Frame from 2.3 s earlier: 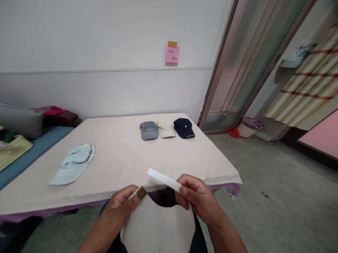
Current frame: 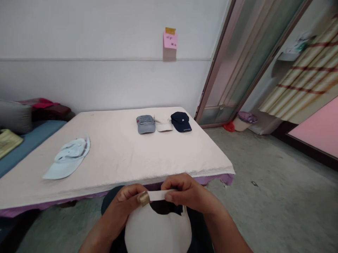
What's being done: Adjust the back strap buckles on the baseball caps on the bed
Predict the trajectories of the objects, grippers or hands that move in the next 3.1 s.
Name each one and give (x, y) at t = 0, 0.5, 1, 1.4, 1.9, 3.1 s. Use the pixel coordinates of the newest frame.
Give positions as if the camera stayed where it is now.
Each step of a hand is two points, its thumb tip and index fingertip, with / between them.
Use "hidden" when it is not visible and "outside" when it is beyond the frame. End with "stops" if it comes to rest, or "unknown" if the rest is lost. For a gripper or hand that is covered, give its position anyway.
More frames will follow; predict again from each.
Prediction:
left hand: (146, 192)/(146, 198) (147, 192)/(148, 194) (150, 194)/(149, 197) (150, 192)/(149, 201) (146, 192)/(147, 189) (152, 199)/(150, 202)
right hand: (166, 197)/(163, 198) (164, 191)/(160, 196) (162, 192)/(159, 196) (158, 193)/(158, 196) (158, 187)/(153, 184) (155, 200)/(158, 199)

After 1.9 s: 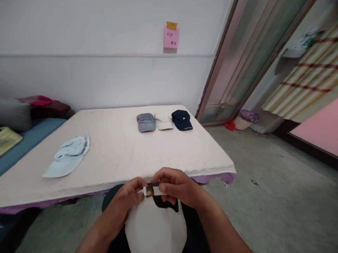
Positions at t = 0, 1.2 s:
left hand: (147, 192)/(148, 190) (153, 199)/(151, 203)
right hand: (159, 187)/(154, 184) (156, 201)/(159, 200)

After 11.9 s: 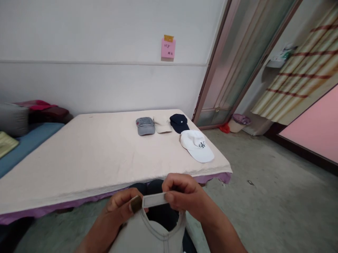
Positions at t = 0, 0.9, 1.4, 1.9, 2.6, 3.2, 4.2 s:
left hand: (142, 198)/(142, 210) (148, 199)/(146, 212) (150, 202)/(148, 214) (152, 201)/(148, 213) (153, 197)/(148, 211) (154, 197)/(150, 208) (155, 191)/(149, 202)
right hand: (164, 196)/(168, 199) (163, 200)/(163, 204) (164, 201)/(165, 206) (164, 201)/(162, 206) (160, 197)/(165, 202) (161, 195)/(165, 201) (161, 195)/(166, 197)

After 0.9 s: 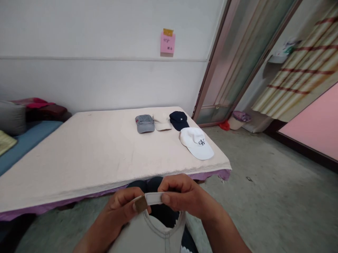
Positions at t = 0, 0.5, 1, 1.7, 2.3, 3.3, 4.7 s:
left hand: (146, 198)/(144, 211) (148, 201)/(147, 213) (151, 200)/(147, 211) (152, 196)/(147, 209) (153, 196)/(149, 206) (153, 189)/(148, 201) (157, 187)/(152, 199)
right hand: (162, 198)/(162, 202) (163, 200)/(164, 205) (163, 199)/(161, 204) (158, 196)/(164, 201) (159, 194)/(164, 200) (160, 193)/(165, 195) (159, 190)/(161, 192)

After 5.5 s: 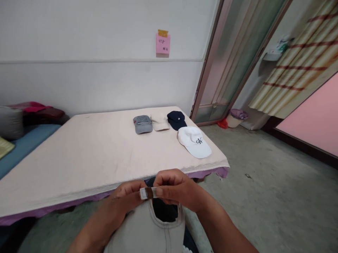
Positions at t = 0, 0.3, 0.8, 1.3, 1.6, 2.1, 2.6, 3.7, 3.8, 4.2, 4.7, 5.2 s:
light blue baseball cap: (148, 226) (146, 227) (144, 231) (143, 231) (145, 231) (144, 232) (143, 225) (147, 219) (147, 218) (140, 208) (147, 184) (163, 142)
left hand: (152, 189)/(148, 198) (154, 192)/(148, 197) (141, 201)/(136, 198) (146, 198)/(141, 192) (146, 199)/(139, 196) (147, 195)/(144, 204) (147, 189)/(140, 202) (138, 180)/(134, 194) (137, 180)/(137, 193) (126, 178)/(132, 176) (134, 160)/(140, 159) (146, 138)/(149, 140)
right hand: (155, 191)/(158, 195) (152, 191)/(155, 194) (150, 192)/(155, 195) (152, 193)/(154, 198) (152, 191)/(154, 195) (151, 195)/(156, 196) (150, 190)/(154, 193) (153, 182)/(156, 184) (154, 179)/(155, 182) (169, 177)/(162, 180) (175, 172)/(173, 170) (174, 130)/(172, 131)

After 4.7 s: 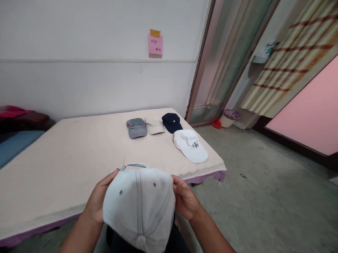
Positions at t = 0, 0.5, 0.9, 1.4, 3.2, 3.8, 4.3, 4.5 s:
light blue baseball cap: (139, 207) (158, 149) stops
left hand: (124, 174)/(132, 172) (140, 145)/(143, 146) (150, 163)/(150, 163) (155, 171)/(153, 164) unknown
right hand: (172, 186)/(170, 183) (170, 135)/(168, 135) (173, 160)/(174, 156) (166, 168)/(170, 158) (148, 196)/(143, 196) (146, 202)/(139, 202) stops

